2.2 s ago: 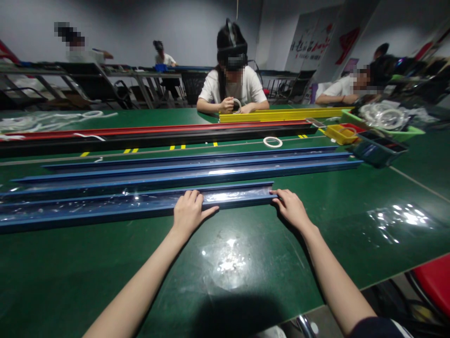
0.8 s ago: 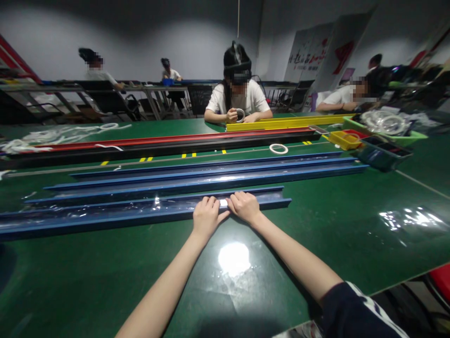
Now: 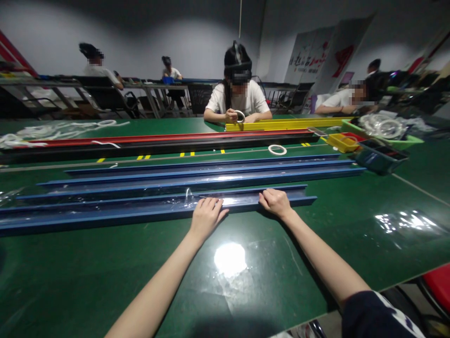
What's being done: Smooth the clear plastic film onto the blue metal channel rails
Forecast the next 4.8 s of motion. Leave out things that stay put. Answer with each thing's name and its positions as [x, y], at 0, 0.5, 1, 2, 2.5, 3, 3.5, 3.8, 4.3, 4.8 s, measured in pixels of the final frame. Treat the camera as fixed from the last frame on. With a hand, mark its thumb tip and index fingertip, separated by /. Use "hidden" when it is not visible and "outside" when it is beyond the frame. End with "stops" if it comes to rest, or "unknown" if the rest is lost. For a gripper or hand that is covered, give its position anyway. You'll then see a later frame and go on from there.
blue metal channel rail lined with clear film: [155, 207] [162, 208] [164, 208] [164, 207] [165, 207] [164, 207] [160, 208] [159, 208] [160, 207] [175, 207]
left hand: [227, 210]/[223, 202] [227, 210]/[222, 204] [228, 210]/[218, 212] [227, 209]/[218, 209] [227, 209]/[218, 210] [228, 209]/[218, 209] [228, 210]/[218, 208] [228, 210]/[219, 208] [224, 209]/[217, 204] [226, 211]/[223, 205]
right hand: [260, 195]/[265, 202] [268, 193]/[271, 201] [268, 192]/[271, 201] [267, 192]/[271, 202] [267, 191]/[271, 201] [265, 190]/[269, 199] [241, 194]/[245, 199] [236, 193]/[240, 200] [252, 190]/[254, 197] [272, 188]/[273, 197]

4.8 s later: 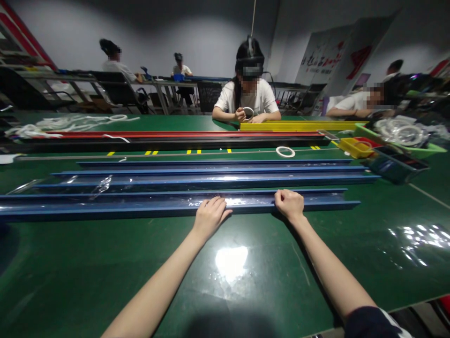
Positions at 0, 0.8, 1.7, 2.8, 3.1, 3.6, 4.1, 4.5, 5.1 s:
left hand: [230, 211]/[228, 205] [231, 210]/[222, 211] [231, 210]/[221, 211] [231, 210]/[225, 207] [230, 209]/[224, 208] [231, 212]/[232, 204] [232, 209]/[230, 202] [226, 207]/[214, 206] [223, 208]/[218, 200]
right hand: [279, 191]/[280, 200] [279, 191]/[279, 200] [279, 191]/[279, 200] [278, 192]/[278, 200] [278, 192]/[278, 200] [278, 192]/[278, 200] [277, 192]/[278, 200] [270, 192]/[273, 200] [236, 196]/[239, 202]

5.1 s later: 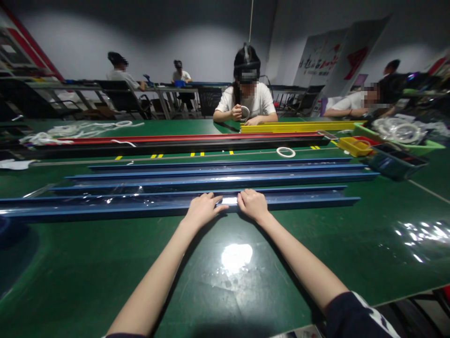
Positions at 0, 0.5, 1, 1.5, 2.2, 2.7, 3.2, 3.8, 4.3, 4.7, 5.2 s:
blue metal channel rail lined with clear film: [183, 203] [184, 202] [192, 203] [209, 201] [209, 203] [209, 202] [209, 202] [205, 202] [205, 201] [206, 202] [211, 202]
left hand: [227, 206]/[223, 199] [225, 204]/[215, 201] [227, 210]/[220, 203] [231, 209]/[224, 204] [232, 209]/[221, 209] [232, 209]/[221, 209] [231, 209]/[222, 208] stops
right hand: [239, 195]/[243, 200] [241, 195]/[244, 201] [255, 192]/[258, 200] [282, 192]/[284, 200] [283, 190]/[284, 200] [283, 190]/[284, 200] [282, 190]/[283, 199] [282, 190]/[285, 200] [281, 190]/[285, 199] [264, 191]/[270, 199] [239, 195]/[244, 200]

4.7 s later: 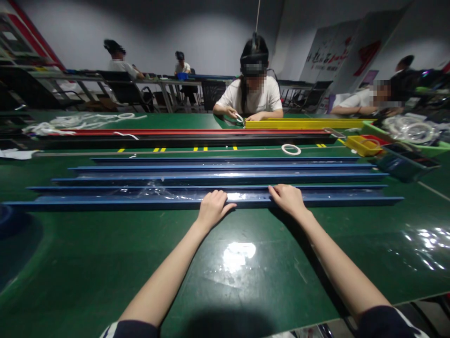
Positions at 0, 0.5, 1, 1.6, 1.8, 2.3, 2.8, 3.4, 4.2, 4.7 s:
blue metal channel rail lined with clear film: [209, 197] [214, 198] [225, 196] [246, 196] [246, 196] [244, 196] stops
left hand: [236, 205]/[225, 203] [235, 205]/[226, 202] [232, 205]/[225, 198] [232, 205]/[227, 200] [234, 205]/[227, 201] [235, 203]/[225, 203] [236, 203]/[228, 199] [236, 202]/[227, 192] [235, 203]/[226, 194] [235, 203]/[225, 200]
right hand: [269, 188]/[274, 196] [243, 192]/[248, 197] [249, 190]/[251, 197] [279, 189]/[282, 197] stops

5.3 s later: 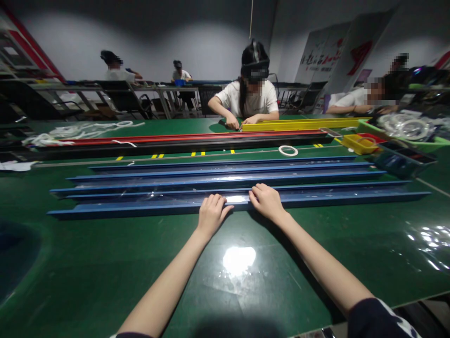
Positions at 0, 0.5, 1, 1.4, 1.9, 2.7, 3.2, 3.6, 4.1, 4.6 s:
blue metal channel rail lined with clear film: [240, 199] [242, 199] [245, 199] [255, 199] [279, 199] stops
right hand: [251, 192]/[254, 197] [241, 192]/[244, 199] [241, 192]/[242, 198] [245, 190]/[246, 197] [280, 189]/[281, 197] [285, 189]/[286, 197] stops

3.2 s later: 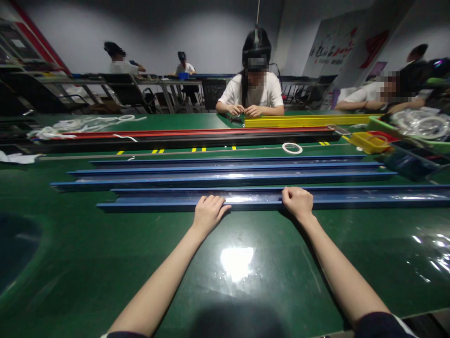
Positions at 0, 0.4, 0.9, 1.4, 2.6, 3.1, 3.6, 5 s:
blue metal channel rail lined with clear film: [281, 198] [281, 198] [281, 198] [281, 199] [285, 198] [291, 199] [299, 197] [305, 198]
right hand: [286, 188]/[286, 196] [286, 188]/[286, 197] [286, 188]/[286, 197] [286, 189]/[286, 197] [240, 193]/[243, 200] [248, 191]/[251, 198] [264, 191]/[267, 199] [276, 191]/[278, 199]

